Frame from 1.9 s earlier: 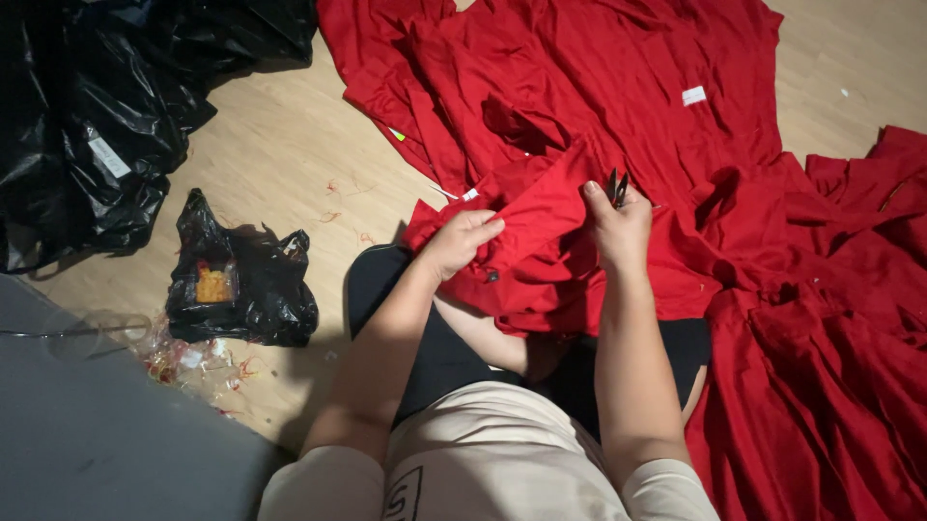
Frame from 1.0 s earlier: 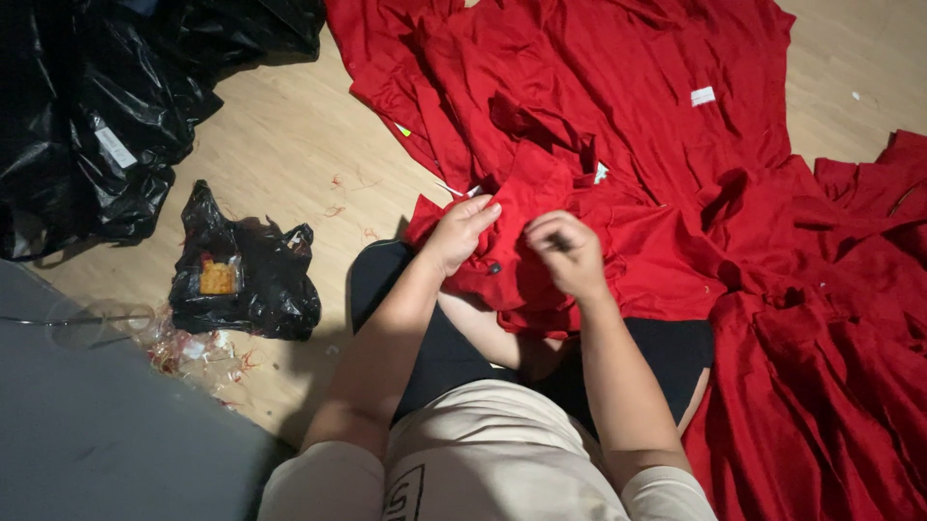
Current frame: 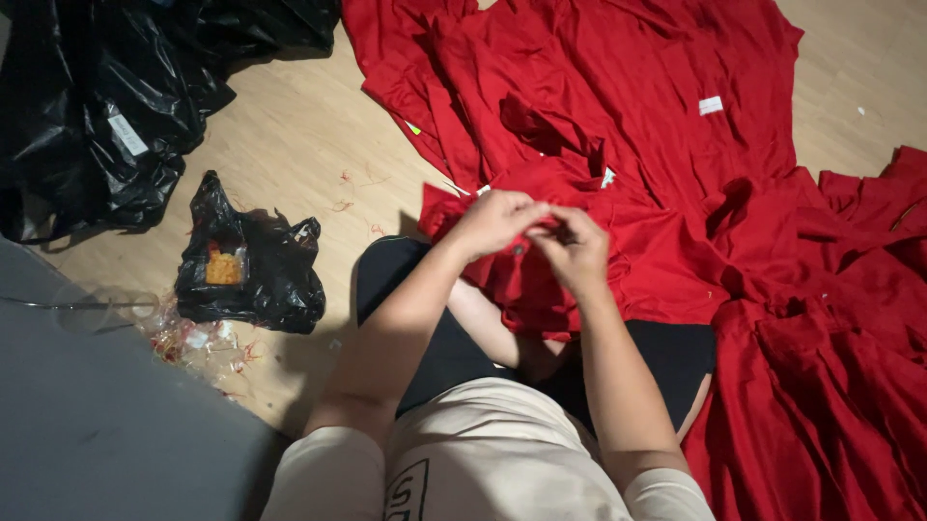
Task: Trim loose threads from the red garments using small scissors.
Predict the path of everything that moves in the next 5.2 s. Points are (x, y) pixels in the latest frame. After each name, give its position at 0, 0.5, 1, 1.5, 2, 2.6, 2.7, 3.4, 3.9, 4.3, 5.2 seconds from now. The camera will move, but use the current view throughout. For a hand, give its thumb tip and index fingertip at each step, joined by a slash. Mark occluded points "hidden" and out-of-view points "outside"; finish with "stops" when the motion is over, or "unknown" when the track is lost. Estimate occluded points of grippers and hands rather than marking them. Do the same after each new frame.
small black thread snips: (576, 243) (635, 221) (685, 229) (657, 224) (628, 218) (692, 229) (692, 238) (761, 272) (809, 320) (785, 319) hidden
red coverall with reflective stripes: (587, 239) (587, 238) (598, 240) (600, 242) (596, 240) (632, 241) (634, 243) (661, 257) (675, 256) (678, 263) (646, 259)
left hand: (544, 214)/(537, 217) (496, 212)/(487, 219) (484, 227)/(480, 207) (533, 190)/(534, 178) (568, 237)/(573, 189) (569, 313)/(585, 304) (571, 318)/(591, 309) (545, 258)/(540, 267) (542, 294)/(544, 286) (552, 326)/(544, 324) (530, 261)/(507, 226)
right hand: (528, 234)/(548, 206) (606, 210)/(607, 218) (653, 218)/(659, 225) (633, 235)/(652, 215) (598, 213)/(601, 223) (680, 223)/(657, 236) (680, 228)/(657, 229) (758, 259)/(736, 227) (823, 285)/(818, 267) (803, 301)/(788, 299) (645, 282)/(665, 264)

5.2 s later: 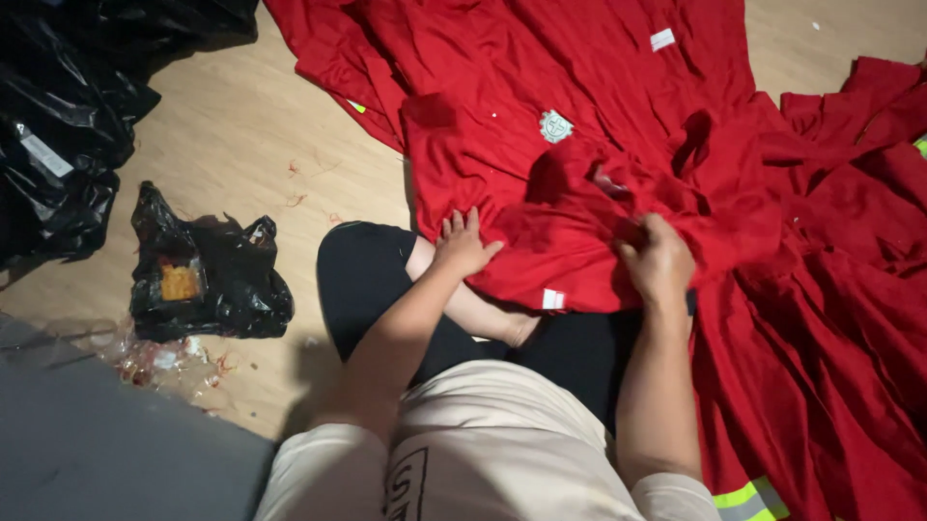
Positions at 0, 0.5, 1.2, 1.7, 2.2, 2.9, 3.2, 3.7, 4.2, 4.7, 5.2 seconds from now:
small black thread snips: hidden hidden hidden hidden (626, 257) (619, 261) (627, 259) (615, 273) (623, 246) (623, 240) (631, 243)
red coverall with reflective stripes: (616, 224) (624, 227) (669, 237) (675, 237) (678, 237) (679, 233) (678, 234) (666, 233) (672, 229) stops
left hand: (502, 243)/(474, 211) (498, 235)/(461, 205) (614, 301)/(632, 263) (604, 270)/(602, 260) (607, 255)/(607, 248) (600, 261)/(604, 251) (604, 258)/(604, 249) (576, 223)/(576, 224) (595, 260)/(598, 233) (586, 259)/(592, 242) (575, 247)/(581, 236)
right hand: (617, 247)/(634, 226) (685, 259)/(715, 252) (676, 255)/(706, 252) (681, 259)/(708, 237) (624, 271)/(631, 247) (616, 270)/(624, 256) (627, 265)/(631, 252) (587, 271)/(602, 245) (596, 250)/(599, 247) (599, 248)/(601, 250) (629, 248)/(624, 227)

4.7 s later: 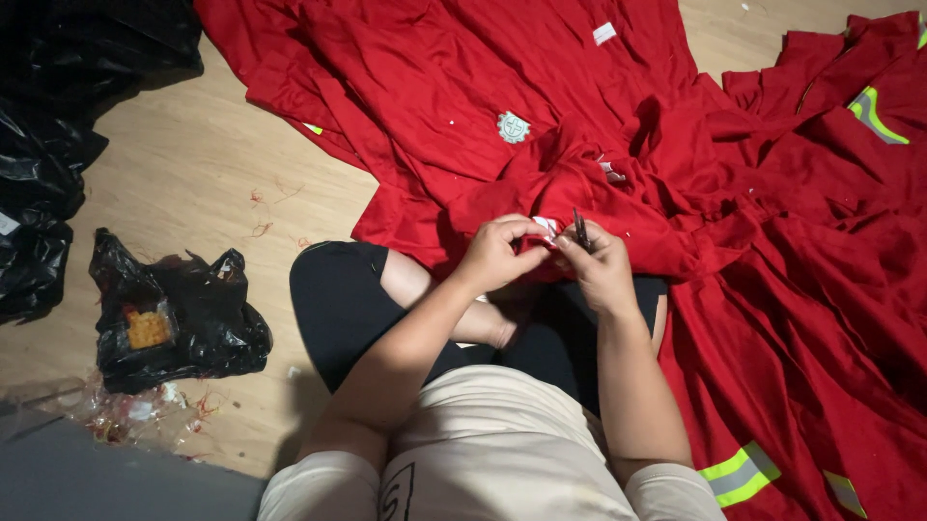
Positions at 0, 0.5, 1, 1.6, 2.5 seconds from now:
small black thread snips: (581, 230) (586, 232) (567, 249) (560, 247) (558, 249)
right hand: (559, 240)/(561, 242) (585, 237)/(578, 217) (562, 257)/(563, 243) (562, 257)/(561, 246) (557, 257)/(557, 248)

